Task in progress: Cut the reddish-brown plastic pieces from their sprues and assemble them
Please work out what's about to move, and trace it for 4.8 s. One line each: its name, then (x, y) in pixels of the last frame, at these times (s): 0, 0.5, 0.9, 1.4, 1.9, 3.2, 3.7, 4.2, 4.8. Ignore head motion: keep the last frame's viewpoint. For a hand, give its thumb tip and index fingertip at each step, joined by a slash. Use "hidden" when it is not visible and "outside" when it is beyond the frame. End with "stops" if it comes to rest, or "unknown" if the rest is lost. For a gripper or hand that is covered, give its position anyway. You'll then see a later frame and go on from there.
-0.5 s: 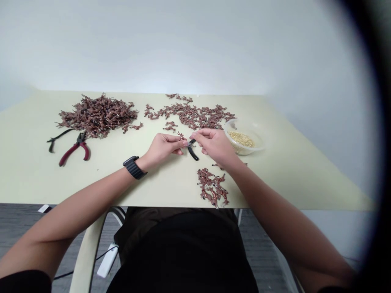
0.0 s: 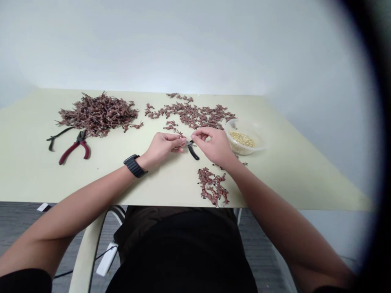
small reddish-brown plastic figure: (181, 137) (172, 124) (169, 123) (172, 126) (190, 137) stops
left hand: (189, 140)/(187, 144) (178, 126)/(177, 126) (171, 121)/(171, 123) (176, 127)/(175, 127) (194, 141)/(197, 140) (195, 141)/(199, 141) (195, 143)/(198, 143) (196, 144)/(198, 141) (194, 147)/(195, 140)
right hand: (195, 137)/(192, 140) (195, 143)/(192, 144) (237, 125)/(234, 124) (240, 130)/(238, 130) (197, 134)/(201, 136) (194, 138)/(192, 140) (194, 138)/(193, 141) (193, 138)/(194, 139) (190, 138)/(192, 142)

